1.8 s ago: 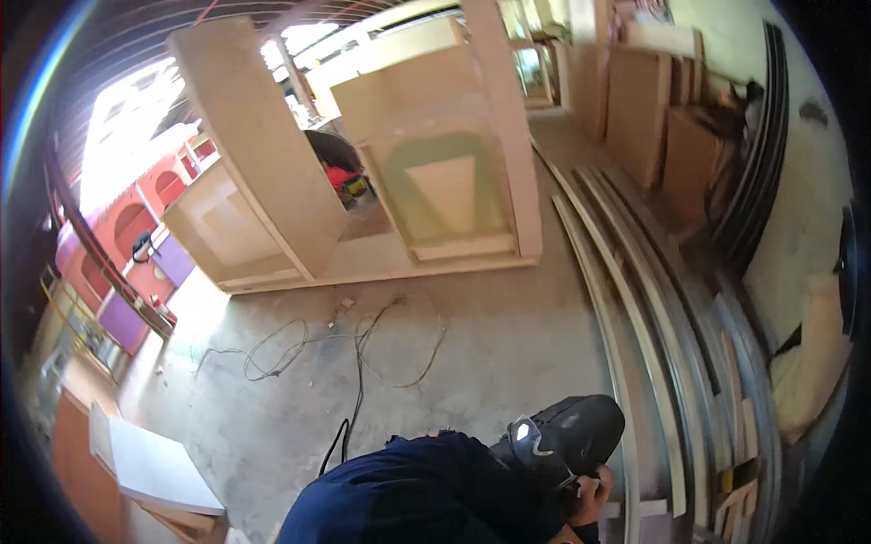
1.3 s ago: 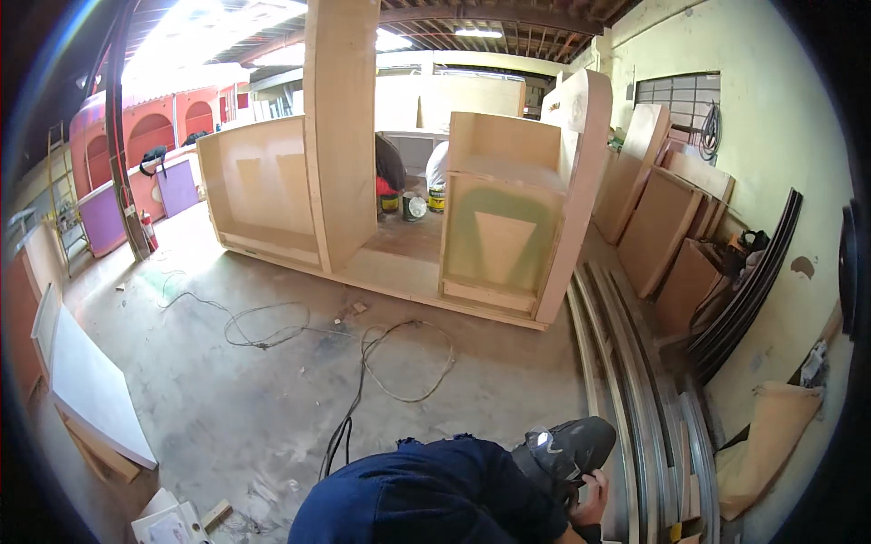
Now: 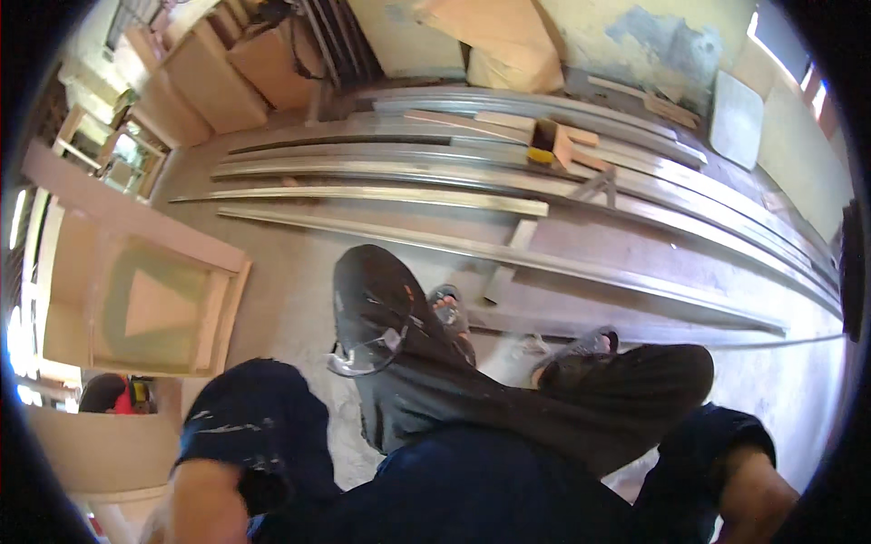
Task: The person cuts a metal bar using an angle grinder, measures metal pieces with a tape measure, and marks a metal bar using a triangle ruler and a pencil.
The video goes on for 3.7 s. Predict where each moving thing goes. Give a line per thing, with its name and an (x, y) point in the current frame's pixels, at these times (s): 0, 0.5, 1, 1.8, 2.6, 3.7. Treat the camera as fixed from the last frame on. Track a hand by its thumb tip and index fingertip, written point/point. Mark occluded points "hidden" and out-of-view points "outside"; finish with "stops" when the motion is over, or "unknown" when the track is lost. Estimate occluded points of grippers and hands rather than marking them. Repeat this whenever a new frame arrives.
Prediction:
yellow tape measure: hidden hidden hidden hidden (609, 249) (594, 266)

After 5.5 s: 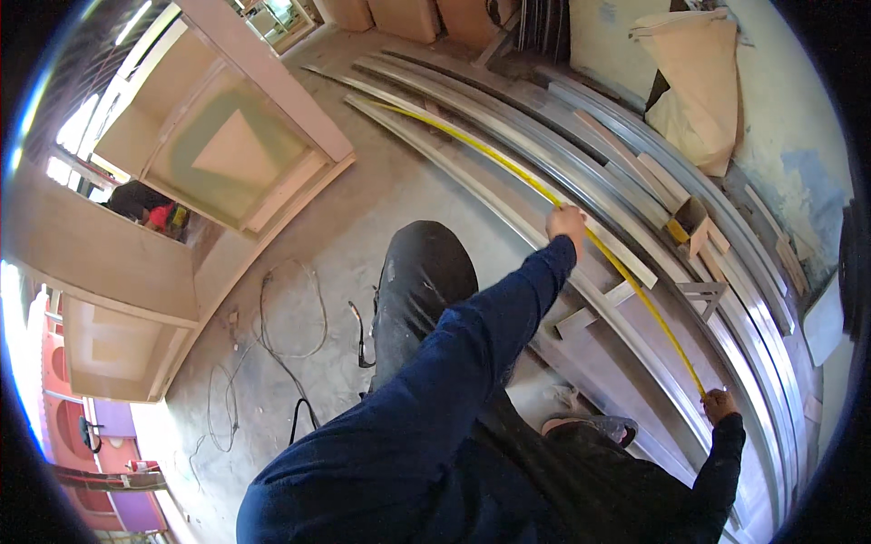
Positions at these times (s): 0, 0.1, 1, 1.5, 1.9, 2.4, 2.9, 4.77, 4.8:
yellow tape measure: (705, 398) (702, 391) (646, 387) (611, 375) (605, 373) (608, 375) (621, 369) (658, 349) (656, 346)
clear safety glasses: (365, 333) (365, 333) (365, 333) (365, 333) (365, 333) (365, 333) (365, 333) (254, 391) (253, 390)
left hand: (567, 203)/(574, 203) (557, 212)/(557, 208) (467, 165)/(469, 165) (430, 164)/(435, 161) (435, 169)/(440, 167) (447, 177)/(454, 176) (478, 215)/(477, 217) (371, 370)/(367, 362) (370, 362)/(368, 354)
right hand: (704, 396)/(704, 404) (701, 388)/(698, 395) (647, 390)/(645, 394) (613, 376)/(612, 383) (608, 374)/(605, 380) (611, 376)/(609, 383) (620, 363)/(620, 373) (646, 352)/(656, 349) (645, 352)/(656, 349)

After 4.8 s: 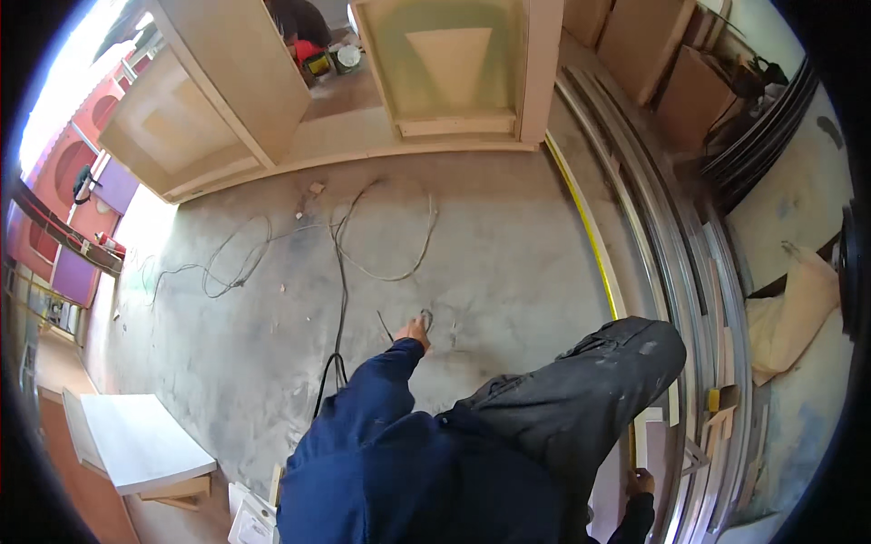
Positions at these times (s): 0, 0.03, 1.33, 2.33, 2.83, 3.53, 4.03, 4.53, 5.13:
yellow tape measure: (636, 471) (636, 468) (629, 452) (623, 464) (621, 464) (622, 465) (630, 467) (636, 469) (626, 505)
clear safety glasses: (423, 322) (425, 315) (629, 362) (638, 375) (623, 359) (637, 369) (631, 343) stops
left hand: (416, 331)/(416, 321) (421, 325)/(423, 316) (623, 364)/(634, 352) (598, 377)/(646, 348) (589, 355)/(595, 319) (627, 359)/(645, 301) (695, 481)/(735, 453) (638, 484)/(664, 462) (608, 420)/(619, 410)
right hand: (627, 467)/(633, 469) (627, 466)/(632, 469) (623, 451)/(625, 455) (619, 463)/(619, 467) (617, 462)/(617, 465) (619, 463)/(619, 468) (635, 457)/(639, 455) (631, 467)/(632, 466) (622, 507)/(626, 502)

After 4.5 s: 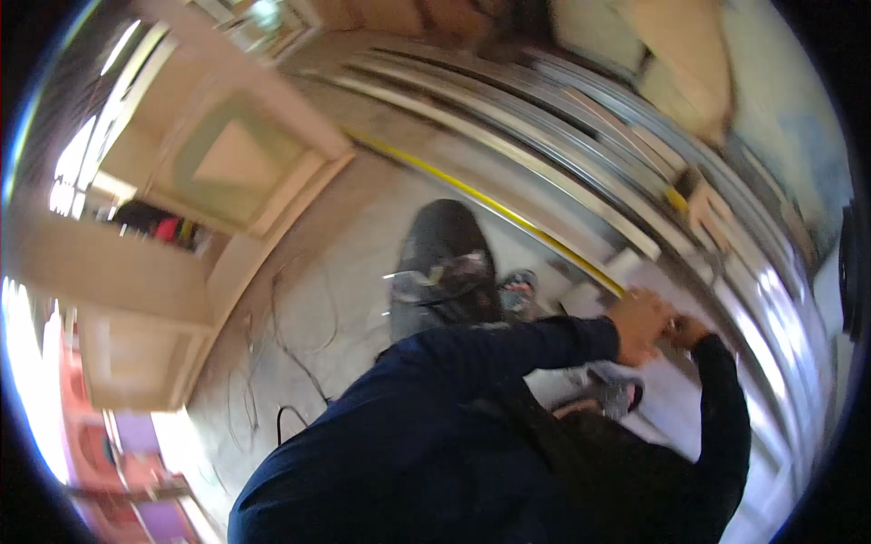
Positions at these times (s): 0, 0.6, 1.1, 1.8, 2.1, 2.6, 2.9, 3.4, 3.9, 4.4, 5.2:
yellow tape measure: (670, 328) (693, 364) (694, 361) (690, 367) (676, 379) (661, 352) (657, 337) (675, 373) (684, 388) (677, 376) (676, 373)
left hand: (654, 356)/(666, 316) (597, 308)/(601, 292) (632, 303)/(627, 290) (635, 307)/(625, 292) (635, 308)/(624, 295) (624, 283)/(614, 270) (617, 270)/(603, 255) (634, 300)/(613, 281) (634, 300)/(617, 283) stops
right hand: (660, 331)/(665, 327) (688, 369)/(692, 360) (687, 367)/(693, 356) (685, 374)/(702, 355) (624, 398)/(630, 384) (560, 464)/(573, 461) (557, 455)/(566, 452) (542, 450)/(548, 453) (509, 421)/(511, 417) (494, 401)/(495, 398) (500, 400)/(501, 400)

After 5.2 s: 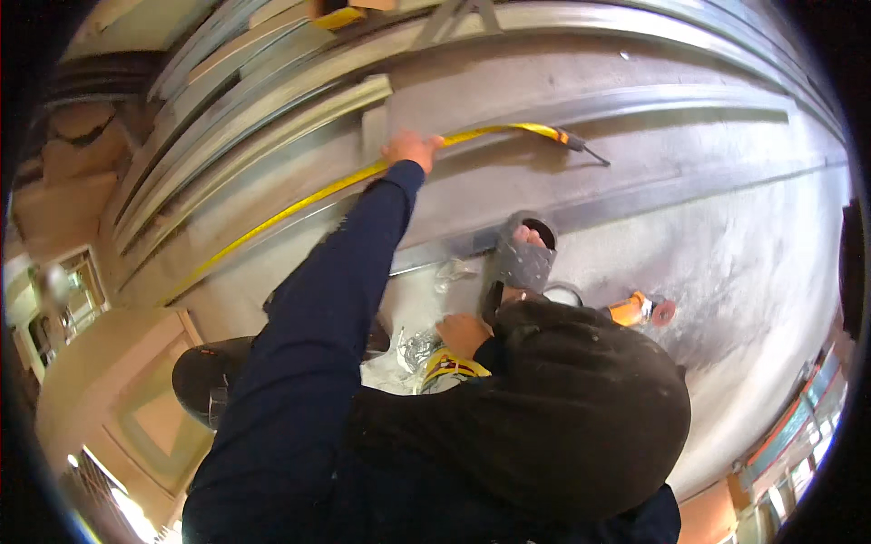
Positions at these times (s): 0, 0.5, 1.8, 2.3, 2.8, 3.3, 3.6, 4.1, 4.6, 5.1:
yellow tape measure: (570, 140) (544, 149) (545, 166) (552, 160) (557, 164) (566, 164) (569, 168) (581, 132) (578, 126) (606, 140)
left hand: (441, 138)/(417, 143) (431, 149)/(414, 152) (462, 144)/(446, 147) (463, 142)/(447, 142) (462, 146)/(443, 139) (450, 149)/(433, 143) (447, 150)/(431, 144) (471, 149)/(439, 137) (471, 163)/(456, 134) (390, 195)/(382, 169)
right hand: (446, 336)/(448, 333) (616, 253)/(612, 253) (541, 182)/(558, 148) (560, 167)/(569, 144) (569, 177)/(571, 156) (571, 175)/(566, 159) (571, 183)/(567, 162) (575, 130)/(586, 130) (576, 126)/(590, 127) (601, 141)/(624, 148)

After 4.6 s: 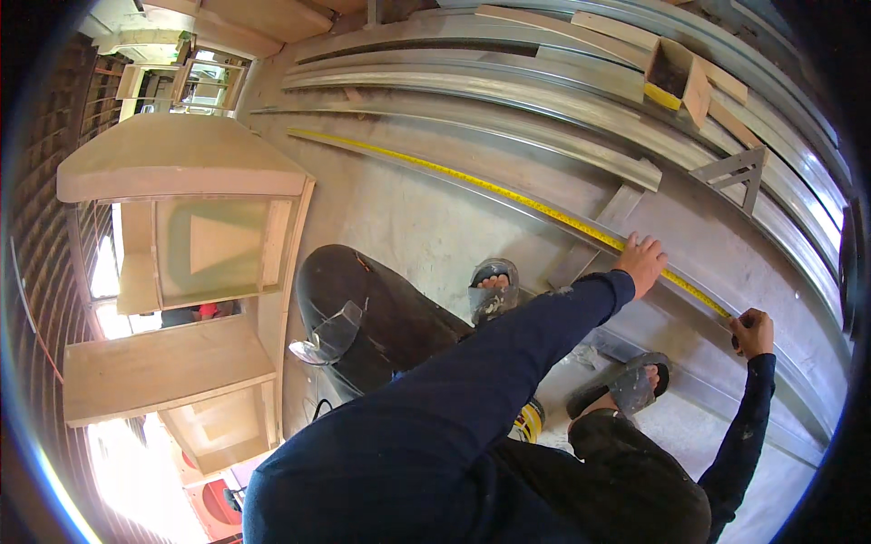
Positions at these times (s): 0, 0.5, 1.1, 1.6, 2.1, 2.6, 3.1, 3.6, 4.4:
yellow tape measure: (736, 324) (744, 350) (732, 336) (730, 338) (734, 342) (732, 334) stops
long silver metal bar: (585, 230) (578, 233) (599, 242) (614, 250) (604, 243) (594, 226) (603, 233) (616, 239) (595, 227)
left hand: (654, 285)/(661, 256) (581, 256)/(590, 231) (611, 276)/(628, 240) (654, 299)/(665, 266) (576, 247)/(591, 224) (604, 249)/(606, 222) (658, 277)/(651, 252) (673, 291)/(664, 263) (652, 273)/(636, 244)
right hand: (734, 321)/(740, 329) (739, 346)/(746, 363) (724, 330)/(734, 346) (722, 331)/(732, 346) (724, 334)/(736, 350) (725, 329)/(739, 342) stops

